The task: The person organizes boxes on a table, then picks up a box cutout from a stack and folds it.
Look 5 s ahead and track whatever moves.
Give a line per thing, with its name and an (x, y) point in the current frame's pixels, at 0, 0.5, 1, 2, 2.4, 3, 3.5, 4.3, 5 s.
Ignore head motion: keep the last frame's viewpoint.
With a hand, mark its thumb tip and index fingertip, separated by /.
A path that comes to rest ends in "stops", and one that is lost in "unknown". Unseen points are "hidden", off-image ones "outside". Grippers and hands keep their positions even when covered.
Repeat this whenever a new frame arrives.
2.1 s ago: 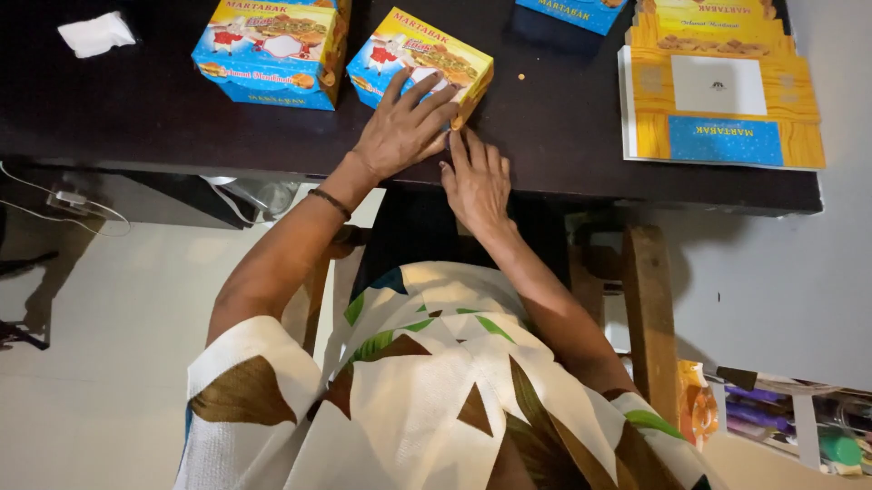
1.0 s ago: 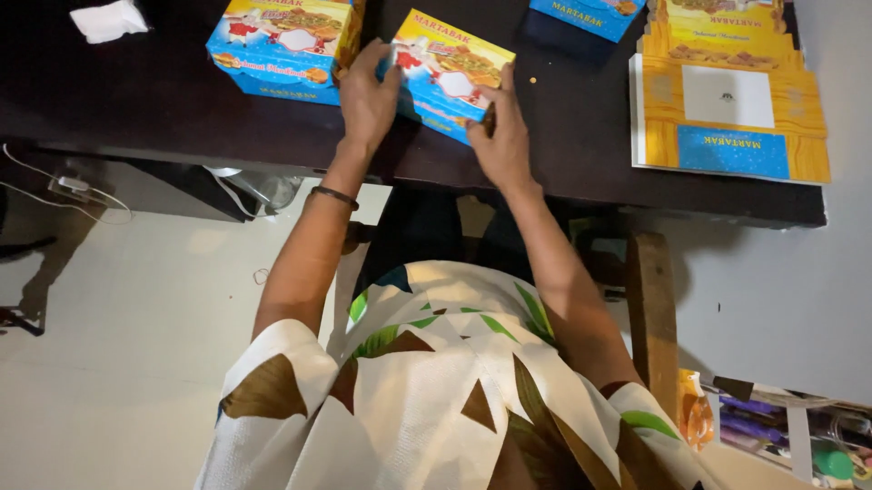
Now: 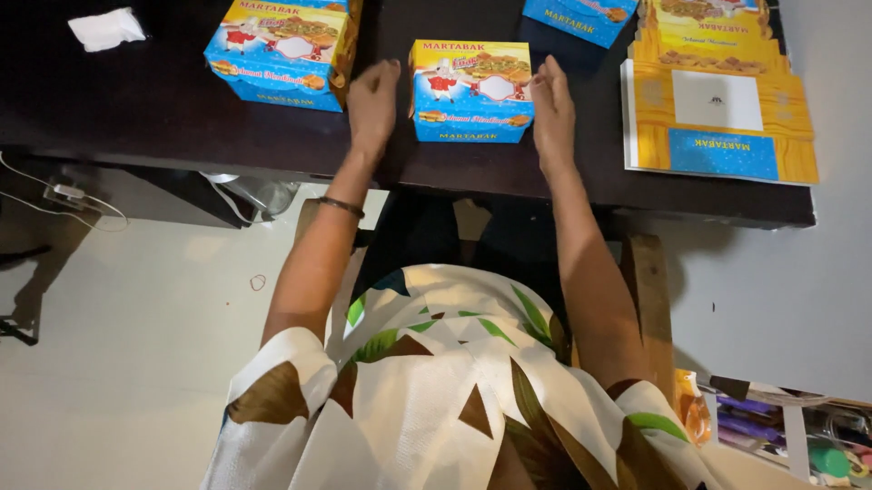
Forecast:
left hand: (393, 65)/(395, 84) (435, 67)/(418, 35) (432, 74)/(418, 37) (434, 75)/(421, 35) (433, 75)/(418, 41) (429, 82)/(409, 47) (414, 117)/(405, 92) (408, 117)/(409, 110) (423, 96)/(426, 66)
right hand: (537, 78)/(551, 58) (524, 79)/(529, 56) (500, 112)/(521, 60) (510, 126)/(518, 102) (512, 119)/(521, 88) (521, 123)/(517, 135) (522, 122)/(521, 142) (518, 127)/(519, 127) (561, 115)/(561, 97)

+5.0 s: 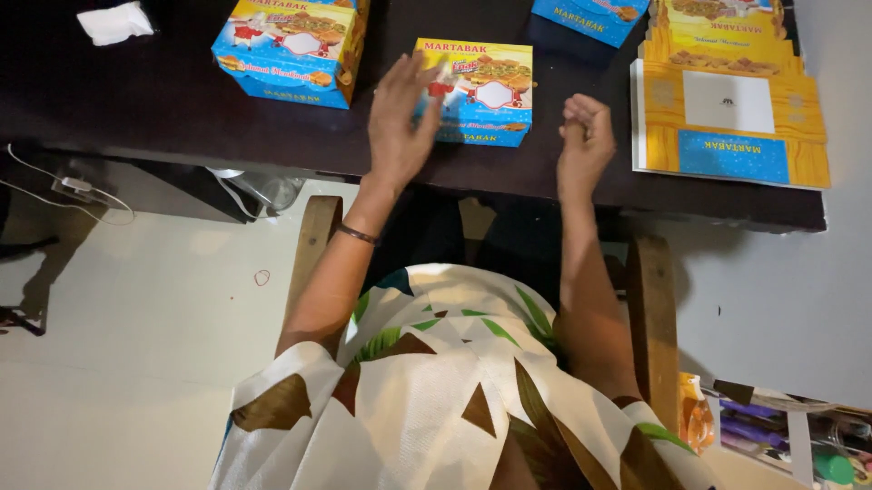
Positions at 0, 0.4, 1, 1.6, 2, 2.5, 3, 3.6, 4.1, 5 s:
yellow and blue martabak box: (473, 91) (473, 105) (442, 33) (453, 0) stops
yellow and blue martabak box: (589, 18) (589, 18) (602, 27) (613, 23) (610, 31) (587, 47) (582, 52) (584, 48) (586, 50) (590, 9)
left hand: (436, 97)/(439, 66) (480, 141)/(492, 108) (441, 67)/(455, 37) (551, 36)/outside (543, 51)/(550, 18) (520, 71)/(524, 57) (520, 75)/(522, 70) (517, 71)/(519, 56) (523, 72)/(523, 59) (510, 40)/(516, 26)
right hand: (574, 117)/(575, 99) (659, 66)/(652, 68) (629, 65)/(638, 27) (635, 69)/(641, 44) (642, 81)/(642, 50) (627, 95)/(631, 96) (624, 94)/(626, 96) (628, 96)/(630, 85) (631, 95)/(632, 89) (640, 51)/(640, 63)

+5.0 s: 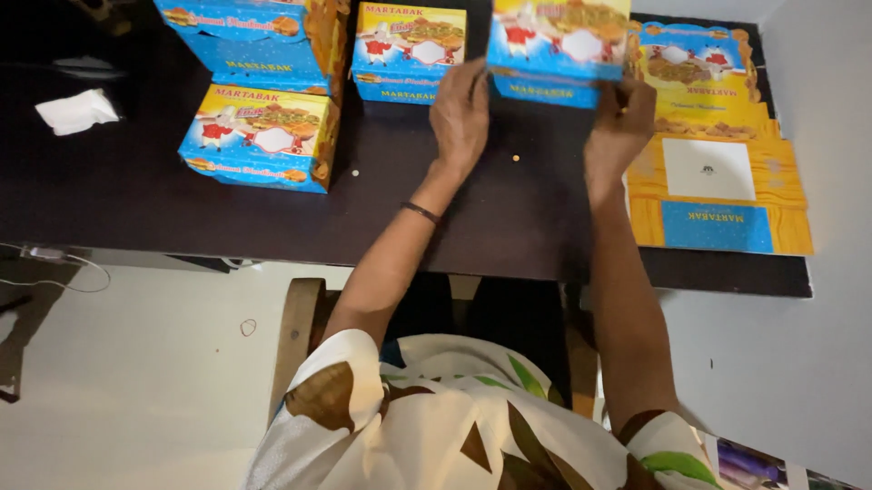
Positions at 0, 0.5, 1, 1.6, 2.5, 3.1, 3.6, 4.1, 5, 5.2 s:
yellow and blue martabak box: (407, 52) (407, 52) (400, 97) (406, 86) (286, 67) stops
yellow and blue martabak box: (556, 46) (426, 24) (425, 28) (422, 23) outside stops
yellow and blue martabak box: (248, 27) (248, 27) (248, 27) (248, 27) (248, 27) (271, 44) (280, 51) (273, 54) (248, 51) (251, 64)
left hand: (481, 76)/(486, 62) (377, 65)/(356, 31) (399, 109)/(361, 86) (408, 78)/(385, 66) (222, 53)/(198, 17) (246, 86)/(229, 40) (250, 82)/(253, 73) (252, 85)/(255, 85) (234, 73)/(228, 48) (228, 68)/(229, 47)
right hand: (608, 83)/(609, 96) (495, 55)/(486, 47) (487, 83)/(499, 71) (480, 63)/(469, 61) (418, 74)/(434, 45) (356, 89)/(347, 55) (369, 80)/(375, 84) (372, 77)/(386, 98) (383, 85)/(375, 72) (393, 81)/(383, 60)

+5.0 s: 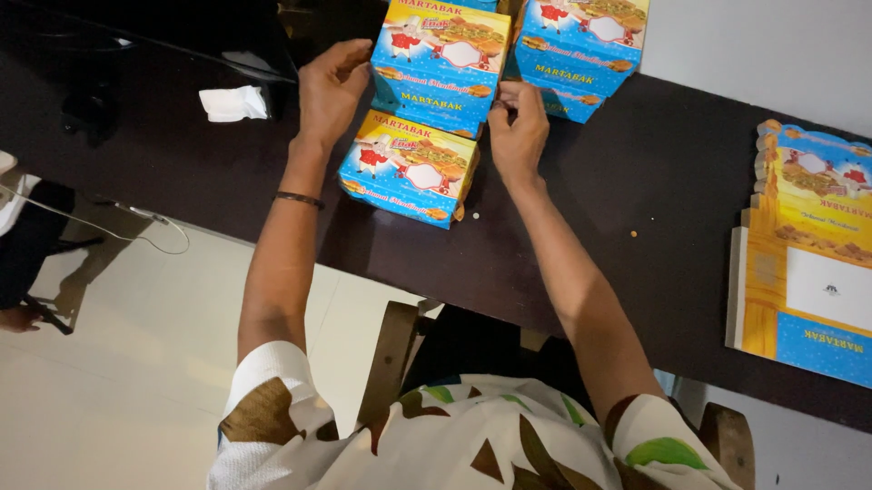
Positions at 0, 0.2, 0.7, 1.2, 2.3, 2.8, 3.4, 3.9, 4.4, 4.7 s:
yellow and blue martabak box: (439, 59) (441, 72) (441, 72) (441, 72) (441, 72) (441, 72) (441, 72) (443, 95) stops
yellow and blue martabak box: hidden hidden outside (447, 1) (456, 9) (458, 8) (453, 13) (457, 31) stops
left hand: (368, 66)/(370, 41) (364, 60)/(370, 41) outside (410, 33)/outside (399, 15)/(404, 10) (398, 9)/(395, 21) (374, 8)/(375, 20) (398, 120)/(397, 69) (377, 102)/(382, 67) (383, 88)/(390, 68)
right hand: (503, 104)/(500, 91) (514, 102)/(511, 81) (520, 5)/outside (488, 46)/outside (501, 39)/(523, 31) (514, 41)/(523, 46) (516, 34)/(526, 50) (478, 141)/(479, 98) (488, 134)/(488, 101) (488, 132)/(487, 99)

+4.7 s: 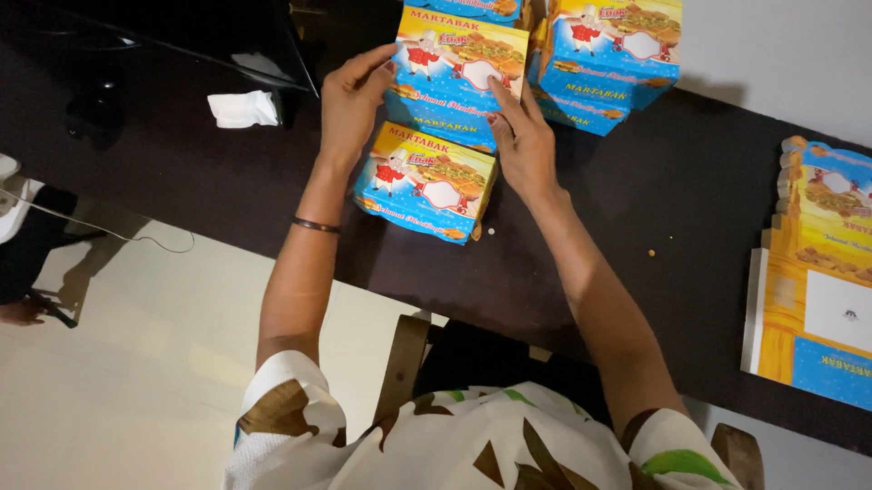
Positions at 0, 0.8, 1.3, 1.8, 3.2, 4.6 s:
left hand: (389, 68)/(397, 47) (389, 85)/(396, 52) (389, 72)/(392, 60) (381, 79)/(386, 78) (374, 51)/(358, 68) (382, 68)/(376, 70)
right hand: (496, 117)/(496, 82) (503, 117)/(501, 79) (494, 114)/(486, 84) (497, 112)/(488, 82) (489, 108)/(496, 63) (486, 111)/(493, 81)

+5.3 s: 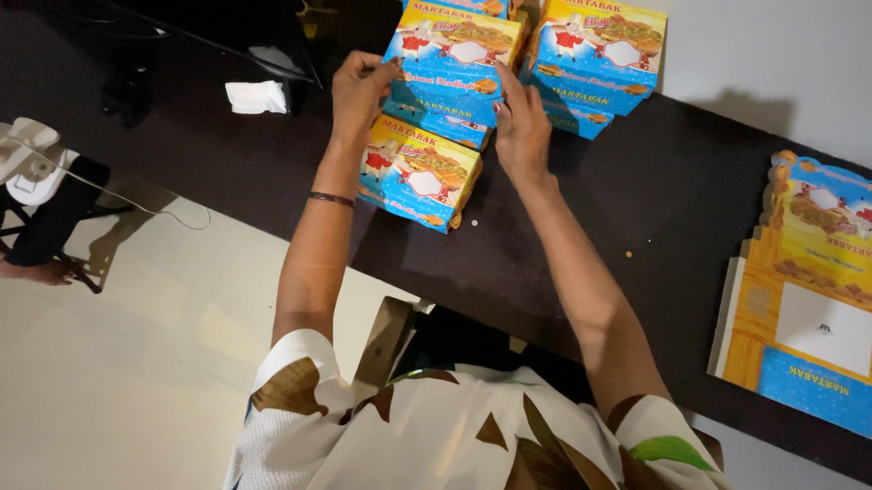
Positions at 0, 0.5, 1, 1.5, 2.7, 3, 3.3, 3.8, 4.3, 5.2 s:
left hand: (400, 68)/(387, 70) (452, 90)/(455, 55) (464, 97)/(479, 60) (472, 86)/(481, 54) (411, 87)/(429, 55) (394, 75)/(395, 43) (389, 74)/(394, 50) (390, 73)/(397, 53) (391, 69)/(387, 56) (388, 70)/(390, 56)
right hand: (499, 99)/(502, 67) (491, 104)/(515, 87) (501, 103)/(499, 108) (502, 102)/(503, 104) (493, 105)/(489, 79) (495, 102)/(490, 77) (493, 95)/(495, 75) (500, 94)/(494, 86) (496, 96)/(507, 88) (500, 97)/(501, 94)

